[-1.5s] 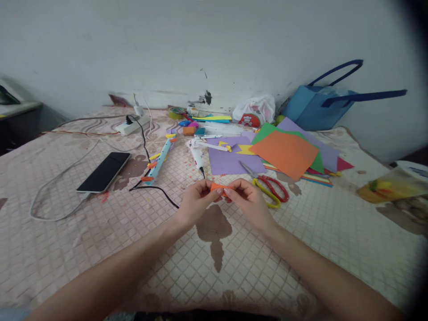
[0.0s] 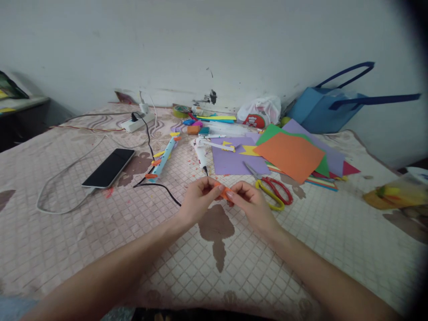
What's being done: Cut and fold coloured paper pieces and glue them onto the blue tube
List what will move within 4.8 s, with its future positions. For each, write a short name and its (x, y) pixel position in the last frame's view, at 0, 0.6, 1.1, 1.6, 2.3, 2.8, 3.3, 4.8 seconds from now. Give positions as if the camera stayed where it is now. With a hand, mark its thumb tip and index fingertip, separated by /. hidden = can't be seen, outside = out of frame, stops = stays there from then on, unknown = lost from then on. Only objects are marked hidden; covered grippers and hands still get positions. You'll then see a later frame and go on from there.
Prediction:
small orange paper piece: (224, 191) (226, 197) (224, 193) (225, 199) (225, 197) (224, 196) (224, 199) (225, 202)
left hand: (225, 186)/(222, 191) (229, 190)/(224, 194) (231, 192)/(224, 193) (229, 197)/(222, 196) (231, 194)/(224, 197) (230, 197)/(224, 200) (230, 192)/(222, 196) (230, 194)/(226, 199)

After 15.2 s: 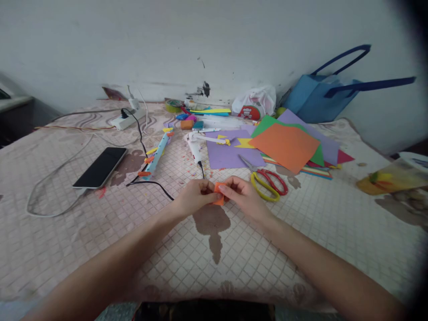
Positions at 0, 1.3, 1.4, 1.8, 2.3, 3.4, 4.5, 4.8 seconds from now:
small orange paper piece: (219, 193) (220, 191) (220, 191) (221, 191) (229, 207) (227, 207) (224, 200) (222, 199)
left hand: (223, 196)/(218, 198) (224, 193)/(220, 194) (225, 193)/(220, 193) (225, 191)/(220, 189) (217, 196)/(217, 195) (220, 203)/(220, 208) stops
right hand: (220, 186)/(223, 191) (222, 185)/(223, 189) (222, 185)/(224, 190) (221, 186)/(224, 191) (229, 202)/(223, 195) (227, 193)/(225, 196) (223, 193)/(226, 200) (223, 192)/(227, 199)

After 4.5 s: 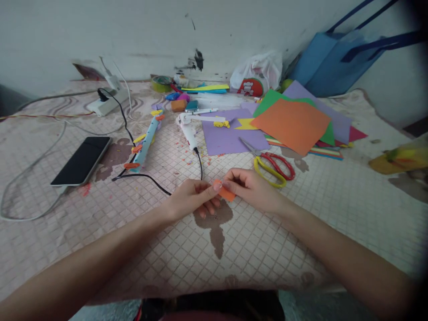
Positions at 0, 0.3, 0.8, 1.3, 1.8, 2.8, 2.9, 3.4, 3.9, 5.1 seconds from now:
small orange paper piece: (225, 191) (222, 190) (220, 188) (221, 185) (222, 188) (219, 186) (220, 187) (220, 191) (213, 185) (220, 183)
left hand: (225, 187)/(221, 202) (225, 191)/(221, 202) (229, 197)/(223, 204) (230, 197)/(221, 199) (217, 178)/(212, 191) (221, 186)/(215, 192) (221, 184)/(216, 188) (219, 184)/(214, 187) (222, 186)/(219, 186) (206, 187)/(215, 181)
right hand: (223, 183)/(227, 191) (223, 182)/(228, 190) (222, 181)/(227, 188) (224, 179)/(228, 187) (224, 180)/(229, 189) (223, 183)/(228, 189) (223, 184)/(228, 190) (223, 187)/(226, 193) (223, 188)/(225, 193) (233, 181)/(223, 177)

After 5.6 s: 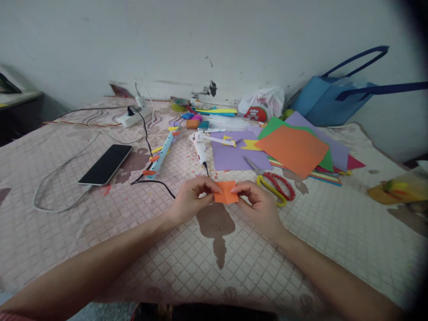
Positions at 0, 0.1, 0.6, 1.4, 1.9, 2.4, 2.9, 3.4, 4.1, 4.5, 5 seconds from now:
left hand: (216, 197)/(219, 193) (219, 197)/(219, 194) (225, 196)/(217, 195) (225, 196)/(219, 190) (225, 197)/(220, 192) (225, 197)/(220, 191) (226, 197)/(220, 191) (224, 195)/(219, 190) (222, 195)/(218, 189) (223, 200)/(221, 193) (227, 204)/(224, 193)
right hand: (235, 198)/(233, 194) (235, 197)/(234, 195) (232, 194)/(236, 194) (229, 196)/(232, 187) (226, 196)/(229, 201) (227, 195)/(228, 202) (227, 195)/(228, 203) (227, 194)/(227, 202) (225, 198)/(232, 206) (227, 197)/(227, 200) (229, 196)/(231, 202)

